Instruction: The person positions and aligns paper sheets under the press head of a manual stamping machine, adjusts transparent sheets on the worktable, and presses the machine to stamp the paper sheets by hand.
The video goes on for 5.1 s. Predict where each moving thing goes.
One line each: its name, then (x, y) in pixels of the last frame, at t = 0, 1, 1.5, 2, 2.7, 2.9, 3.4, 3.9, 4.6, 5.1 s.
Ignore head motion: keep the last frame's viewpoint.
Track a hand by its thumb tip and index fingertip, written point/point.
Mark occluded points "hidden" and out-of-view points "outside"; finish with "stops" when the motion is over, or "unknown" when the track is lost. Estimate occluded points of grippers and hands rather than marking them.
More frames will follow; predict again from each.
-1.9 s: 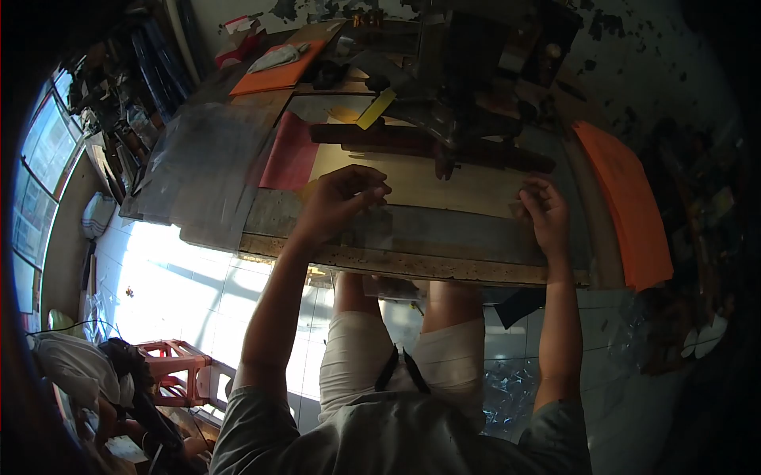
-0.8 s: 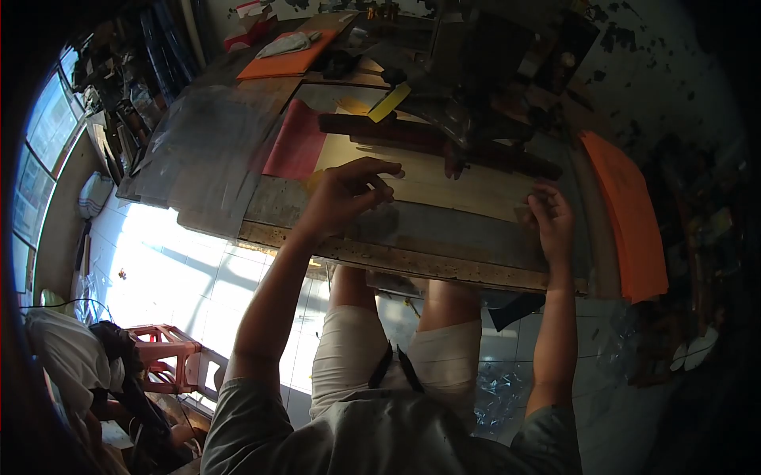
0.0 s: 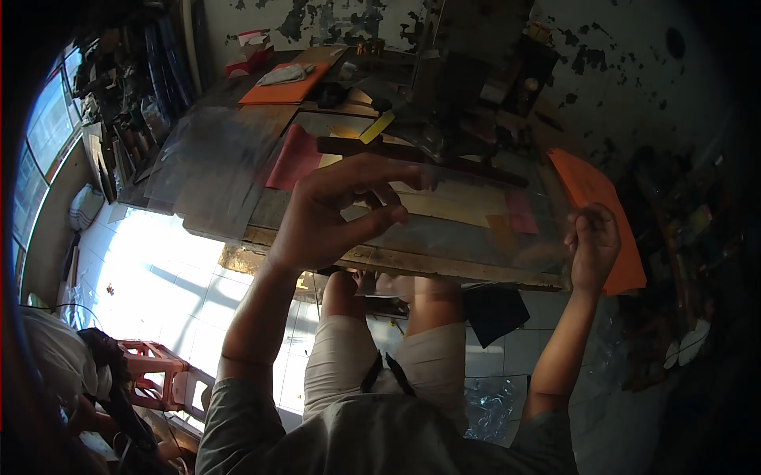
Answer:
clear plastic sheet: (478, 232) (486, 246) (480, 249) (434, 239) (424, 256) (427, 256) (437, 257) (430, 259) (423, 258) (294, 296)
left hand: (399, 218)/(412, 167) (400, 221)/(401, 171) (388, 203)/(388, 170) (359, 186)/(356, 172) (343, 209)/(339, 200) (351, 216)/(343, 201) (385, 229)/(383, 212) (368, 211)/(370, 211) (358, 209)/(359, 212) (213, 283)/(218, 282)
right hand: (581, 216)/(583, 202) (595, 231)/(598, 215) (593, 234)/(598, 219) (514, 220)/(516, 213) (509, 225)/(511, 222) (512, 226)/(514, 225) (511, 229)/(514, 227) (498, 236)/(499, 228) stops

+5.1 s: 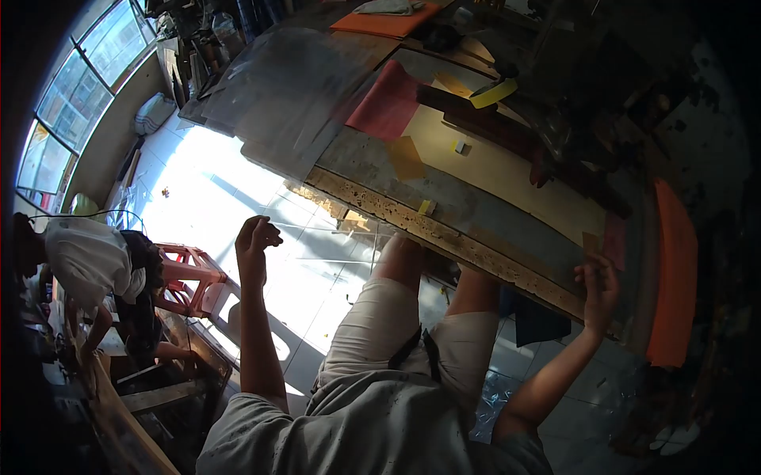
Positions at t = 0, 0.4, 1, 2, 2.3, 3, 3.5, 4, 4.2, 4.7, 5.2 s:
clear plastic sheet: (351, 249) (338, 255) (320, 264) stops
clear plastic sheet: hidden hidden hidden hidden hidden hidden hidden hidden hidden (282, 90) (259, 92)
left hand: (263, 221)/(269, 219) (272, 237)/(274, 235) (276, 291)/(274, 290) (289, 186)/(291, 173) (283, 177)/(288, 169) (291, 163)/(288, 164) (298, 179)/(294, 171) (290, 180)/(290, 173) (291, 175)/(292, 170) (252, 126)/(244, 117) (222, 133)/(202, 128)
right hand: (588, 265)/(587, 254) (589, 265)/(589, 254) (591, 264)/(592, 255) (589, 263)/(588, 254) (590, 264)/(589, 253) outside/(529, 439) outside/(501, 448) (488, 249)/(499, 250) (486, 255)/(495, 254) stops

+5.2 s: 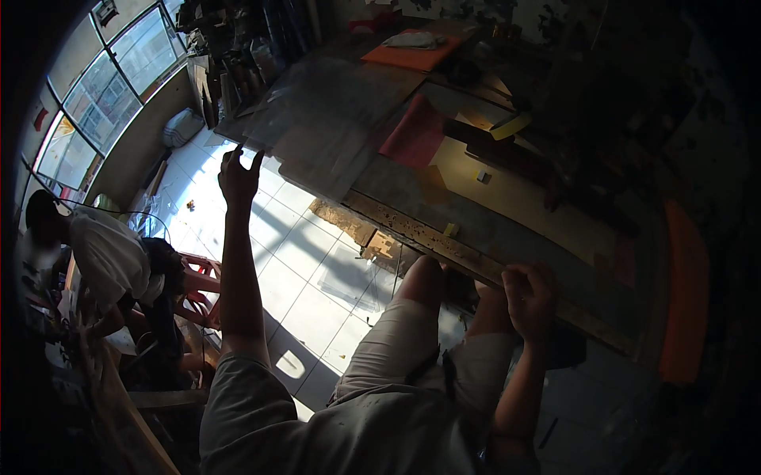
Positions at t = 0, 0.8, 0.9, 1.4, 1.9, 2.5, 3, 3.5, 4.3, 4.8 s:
clear plastic sheet: (297, 116) (310, 107) (335, 114) (471, 276) (504, 323) (519, 315) (527, 284) (545, 283) (541, 240) (539, 238)
left hand: (261, 152)/(241, 145) (294, 131)/(294, 127) (323, 143)/(322, 139) (437, 288)/(450, 276) (472, 331)/(484, 289) (496, 333)/(514, 285) (497, 301)/(503, 250) (526, 307)/(531, 257) (494, 219)/(503, 195) (495, 217)/(498, 193)
right hand: (504, 273)/(512, 272) (505, 273)/(510, 273) (505, 273)/(510, 273) (506, 288)/(504, 266) (547, 336)/(546, 322) (534, 328)/(558, 315) (553, 314)/(578, 289) (556, 308)/(577, 279) (581, 270)/(593, 246) (584, 266)/(592, 245)

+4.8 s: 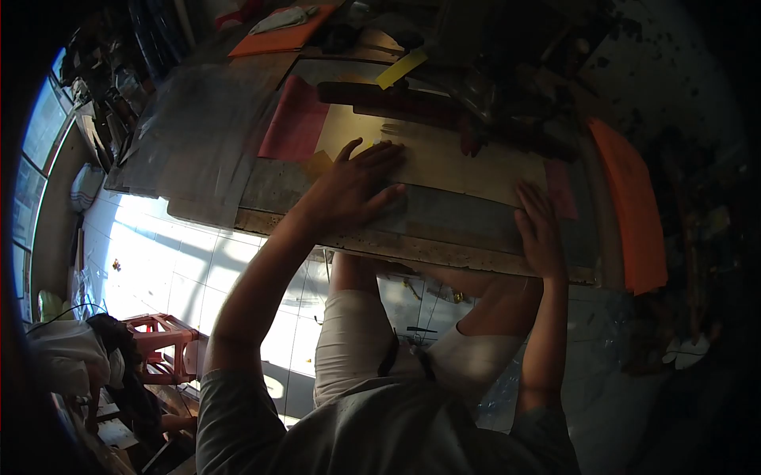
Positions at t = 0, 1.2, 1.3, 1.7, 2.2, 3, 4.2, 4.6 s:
clear plastic sheet: (458, 194) (450, 195) (448, 195) (449, 195) (454, 200) (480, 284) (465, 320) (475, 269)
left hand: (400, 190)/(398, 160) (377, 186)/(385, 173) (377, 186)/(386, 173) (378, 185)/(384, 172) (377, 189)/(386, 177) (449, 295)/(476, 250) (396, 321)/(393, 297) (402, 299)/(407, 302)
right hand: (516, 211)/(519, 186) (513, 219)/(521, 191) (513, 219)/(521, 190) (512, 220)/(520, 190) (511, 219)/(522, 190) (520, 313)/(507, 320) (515, 313)/(529, 289) (528, 235)/(548, 210)

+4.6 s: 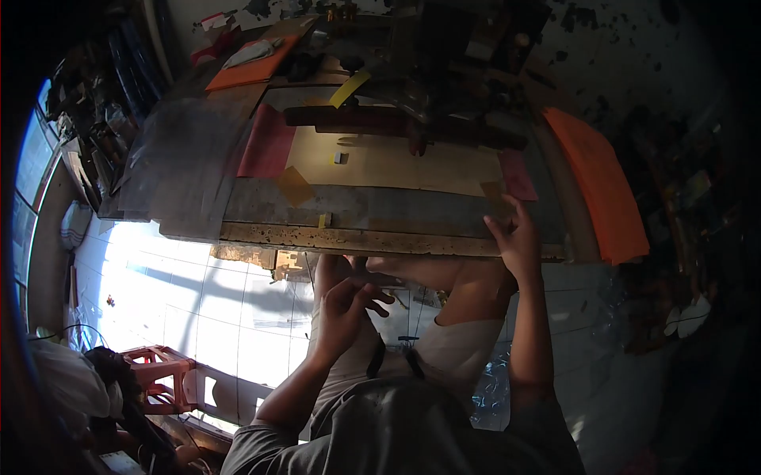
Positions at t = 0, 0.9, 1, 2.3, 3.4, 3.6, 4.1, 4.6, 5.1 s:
clear plastic sheet: (438, 255) (413, 216) (410, 211) (407, 200) stops
left hand: (370, 287)/(377, 290) (353, 235)/(353, 203) (350, 232)/(350, 200) (355, 225)/(346, 186) (350, 222)/(348, 184) (341, 224)/(338, 191) (321, 254)/(301, 231) stops
right hand: (487, 220)/(504, 194) (468, 210)/(476, 190) (465, 205)/(470, 187) (471, 203)/(475, 183) (471, 198)/(476, 180) (476, 202)/(481, 189) (493, 263)/(499, 239) stops

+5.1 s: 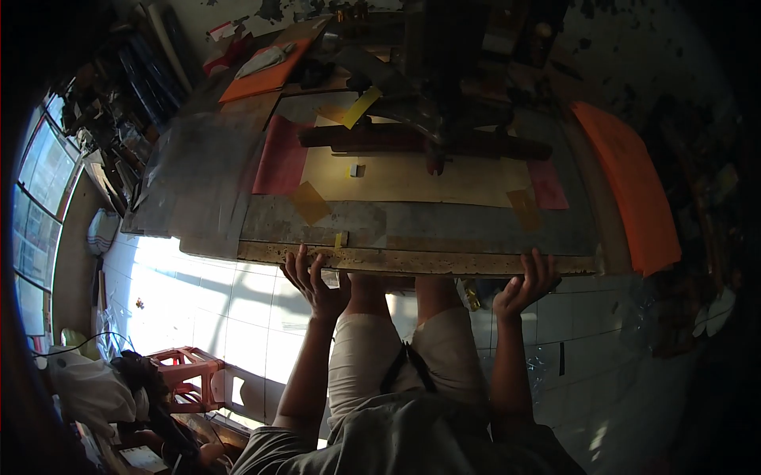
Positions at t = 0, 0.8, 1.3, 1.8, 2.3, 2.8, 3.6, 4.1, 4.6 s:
clear plastic sheet: (428, 217) (428, 217) (428, 217) (430, 176) stops
left hand: (341, 266)/(320, 253) (344, 266)/(321, 253) (321, 275)/(310, 252) (355, 166)/(352, 144) (354, 160)/(358, 137) (356, 163)/(359, 138) (362, 157)/(364, 139) (362, 162)/(361, 142) (369, 166)/(371, 142)
right hand: (517, 280)/(526, 254) (517, 279)/(527, 254) (546, 265)/(548, 244) (490, 169)/(503, 149) (496, 166)/(502, 145) (495, 169)/(499, 146) (496, 167)/(497, 147) stops

